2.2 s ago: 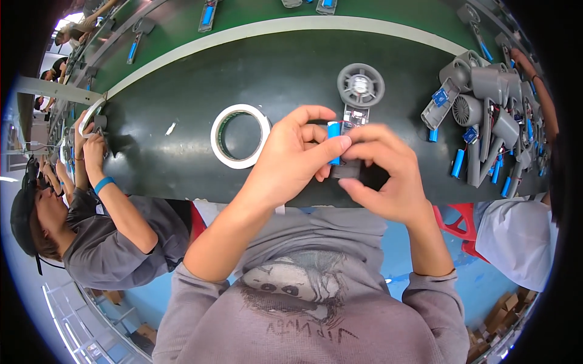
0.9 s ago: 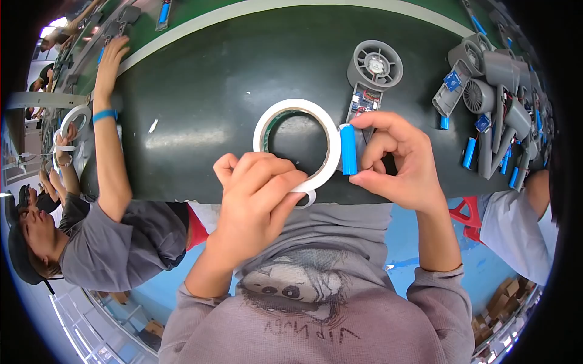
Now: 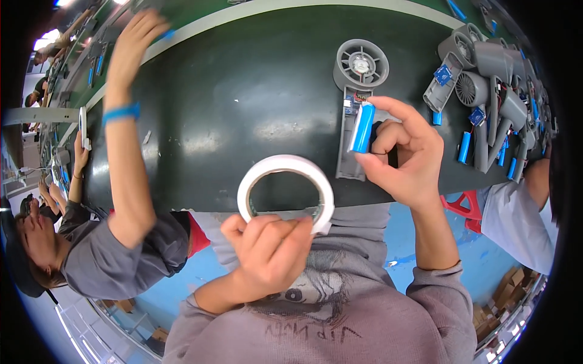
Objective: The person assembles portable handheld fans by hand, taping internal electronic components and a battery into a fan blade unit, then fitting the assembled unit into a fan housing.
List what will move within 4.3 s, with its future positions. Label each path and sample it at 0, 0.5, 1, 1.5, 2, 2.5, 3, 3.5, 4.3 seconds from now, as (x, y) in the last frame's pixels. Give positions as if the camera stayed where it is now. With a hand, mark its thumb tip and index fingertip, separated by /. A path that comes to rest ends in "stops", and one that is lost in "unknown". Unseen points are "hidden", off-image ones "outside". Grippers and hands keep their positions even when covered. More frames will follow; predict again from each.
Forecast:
white tape roll: (285, 196) (259, 176) (259, 176) (259, 176) (259, 176) (226, 161) (217, 132) (217, 148) (237, 144)
gray fan unit with open handle: (357, 102) (361, 107) (364, 116) (359, 118) (336, 76) outside outside stops
blue cylindrical battery: (363, 127) (365, 160) (370, 162) (362, 153) (352, 113) outside outside stops
left hand: (300, 226)/(301, 213) (363, 84)/(343, 42) (375, 96)/(362, 46) (375, 95)/(359, 46) (286, 121)/(271, 78) (252, 193)/(237, 188) (245, 159)/(229, 157) (247, 173)/(231, 171) (266, 170)/(251, 166)
right hand: (355, 161)/(364, 106) (377, 184)/(364, 135) (384, 180)/(372, 145) (374, 169)/(381, 124) (345, 110)/(347, 66) outside (269, 190)/(273, 198) outside outside

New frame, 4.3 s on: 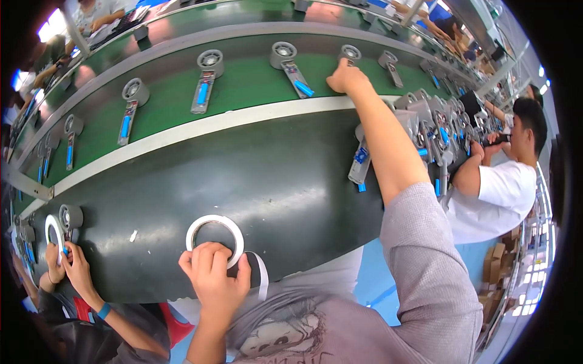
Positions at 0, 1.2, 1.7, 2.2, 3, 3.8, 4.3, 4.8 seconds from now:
white tape roll: (215, 242) (217, 244) (217, 244) (217, 244) (223, 246) (237, 257) (222, 273) (222, 273)
gray fan unit with open handle: (349, 60) (288, 205) (284, 207) (276, 212) (276, 212) (276, 212) (276, 212) (284, 215)
blue cylindrical battery: hidden (315, 218) (299, 241) (280, 247) (274, 244) (281, 240) (304, 216) (297, 238)
left hand: (241, 259)/(229, 258) (292, 247)/(285, 231) (295, 225)/(296, 239) (279, 235)/(279, 248) (228, 278)/(228, 270) (252, 288)/(255, 276) (249, 236)/(233, 207) (288, 198)/(268, 178)
right hand: (333, 77)/(345, 59) (313, 219)/(318, 220) (318, 230)/(316, 225) (295, 262)/(284, 236) (288, 257)/(269, 224) (286, 257)/(281, 226) (308, 234)/(293, 199) (315, 246)/(302, 227)

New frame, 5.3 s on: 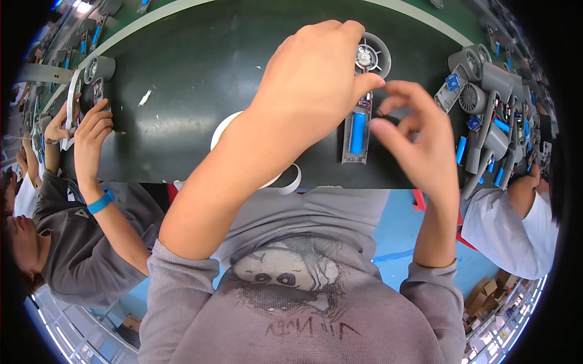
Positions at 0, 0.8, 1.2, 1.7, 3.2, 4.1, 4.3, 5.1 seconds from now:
white tape roll: (250, 149) (260, 146) (239, 126) (252, 108) (279, 112) (277, 105) stops
gray fan unit with open handle: (363, 95) outside outside stops
blue cylindrical battery: (357, 133) outside outside stops
gray fan unit with open handle: hidden (496, 17) (496, 17) (496, 17) (393, 59) (409, 81) stops
blue cylindrical battery: hidden (504, 35) (504, 35) (504, 35) hidden (403, 126) (405, 134) (402, 118)
left hand: (371, 80)/(354, 34) (242, 184)/(239, 166) (256, 167)/(245, 160) (268, 146)/(254, 139) (292, 148)/(282, 136) (390, 136)/(384, 126) (388, 123)/(375, 125) (396, 119)/(375, 98)
right hand: (375, 134)/(381, 94) outside (320, 116)/(315, 98) (324, 206)/(336, 197) (400, 109)/(402, 44) (404, 106)/(401, 124) (412, 100)/(405, 118) (408, 128)/(406, 122)

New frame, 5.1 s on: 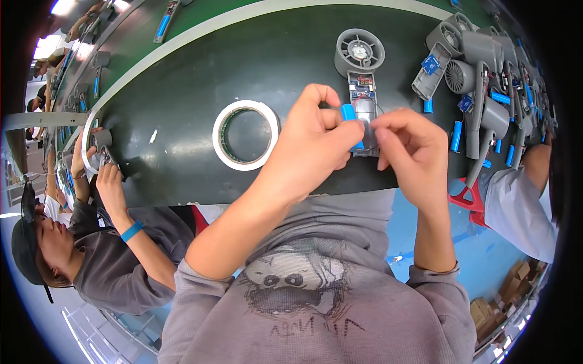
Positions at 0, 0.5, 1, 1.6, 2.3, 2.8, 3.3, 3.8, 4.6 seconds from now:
white tape roll: (246, 135) (246, 135) (246, 135) (292, 152) (297, 154) (281, 153) (278, 159) (278, 159) (272, 157)
gray fan unit with open handle: (362, 86) (362, 86) (362, 86) (362, 86) (362, 86) (362, 86) (364, 105) (363, 103) outside
blue cylindrical battery: (353, 126) (347, 133) (345, 146) (342, 150) (350, 132) (383, 134) (375, 148) (369, 141) outside
left hand: (360, 124)/(340, 106) (355, 129)/(331, 115) (293, 156)/(281, 138) (290, 196)/(291, 185) (316, 198)/(315, 185) (294, 164)/(294, 133) (364, 90)/(360, 44) (360, 89)/(356, 44) (262, 193)/(262, 180)
right hand: (378, 130)/(376, 123) (357, 156)/(363, 124) (353, 172)/(350, 122) (350, 177)/(346, 124) (351, 166)/(352, 110) (380, 161)/(379, 105) (391, 169)/(380, 128) (388, 157)/(384, 106) outside

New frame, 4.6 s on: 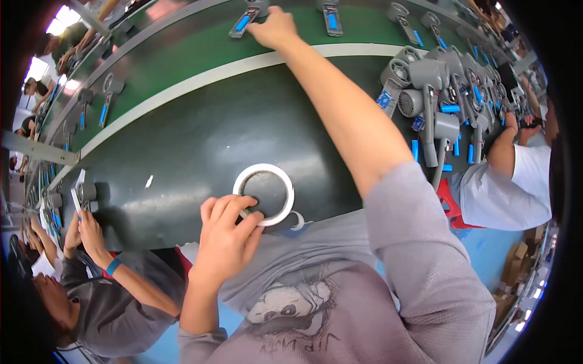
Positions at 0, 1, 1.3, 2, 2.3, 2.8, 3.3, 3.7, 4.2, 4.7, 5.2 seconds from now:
white tape roll: (263, 195) (222, 177) (225, 184) (233, 178) (229, 176) (233, 179) (233, 179) (233, 179) (233, 179) (273, 193) (281, 194)
gray fan unit with open handle: (251, 14) (205, 27) (205, 27) (205, 27) (205, 27) (205, 27) hidden hidden hidden hidden hidden
blue cylindrical battery: (242, 24) (180, 43) (180, 43) (180, 43) (180, 43) hidden hidden hidden hidden hidden hidden
gray fan unit with open handle: (404, 24) (404, 24) (387, 21) (348, 7) (310, 104) (309, 147) stops
blue cylindrical battery: (417, 38) (417, 38) (404, 43) (389, 78) (376, 104) (338, 172) (303, 184) (311, 189) (315, 187) (312, 187) (321, 177)
left hand: (257, 228)/(257, 215) (244, 201)/(235, 197) (249, 205)/(241, 202) (259, 200)/(250, 195) (254, 198)/(245, 193) (272, 208)/(267, 191) (306, 192)/(293, 165) (313, 199)/(297, 166) (249, 211)/(245, 195) (273, 231)/(277, 219) (291, 231)/(296, 217)
right hand: (248, 26)/(267, 17) (365, 10)/(374, 6) (382, 38)/(389, 33) (360, 23)/(366, 25) (333, 137)/(336, 116) (335, 169)/(337, 155) (324, 206)/(314, 167) (325, 210)/(310, 173) (325, 209)/(316, 169) (324, 211)/(312, 166) (323, 203)/(327, 164)

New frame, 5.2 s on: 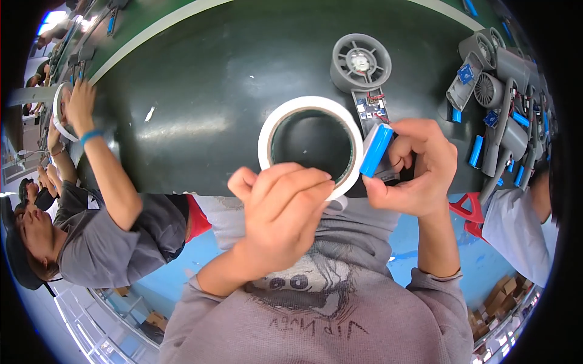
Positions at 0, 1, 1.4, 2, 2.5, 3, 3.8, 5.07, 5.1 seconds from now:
white tape roll: (311, 149) (270, 147) (270, 147) (270, 147) (274, 141) (232, 120) (232, 131) (247, 119) (247, 119)
gray fan unit with open handle: (369, 102) (377, 121) (377, 125) (367, 116) outside outside stops
blue cylindrical battery: (376, 150) (378, 172) (369, 168) (363, 164) outside outside stops
gray fan unit with open handle: hidden hidden hidden hidden hidden hidden outside (397, 79) (398, 78)
blue cylindrical battery: hidden hidden hidden hidden outside outside outside (385, 109) (386, 107)
left hand: (314, 201)/(325, 188) (386, 99)/(371, 64) (384, 102)/(371, 67) (364, 105)/(353, 54) (262, 187)/(255, 172) (249, 161)/(235, 158) (253, 164)/(239, 152) (374, 116)/(357, 117) (376, 113)/(359, 117)
right hand: (364, 177)/(382, 130) (398, 185)/(396, 145) (391, 178)/(385, 139) (378, 154)/(383, 103) outside (261, 157)/(261, 165) (468, 5)/(479, 6) (388, 134)/(405, 112) (388, 134)/(409, 109)

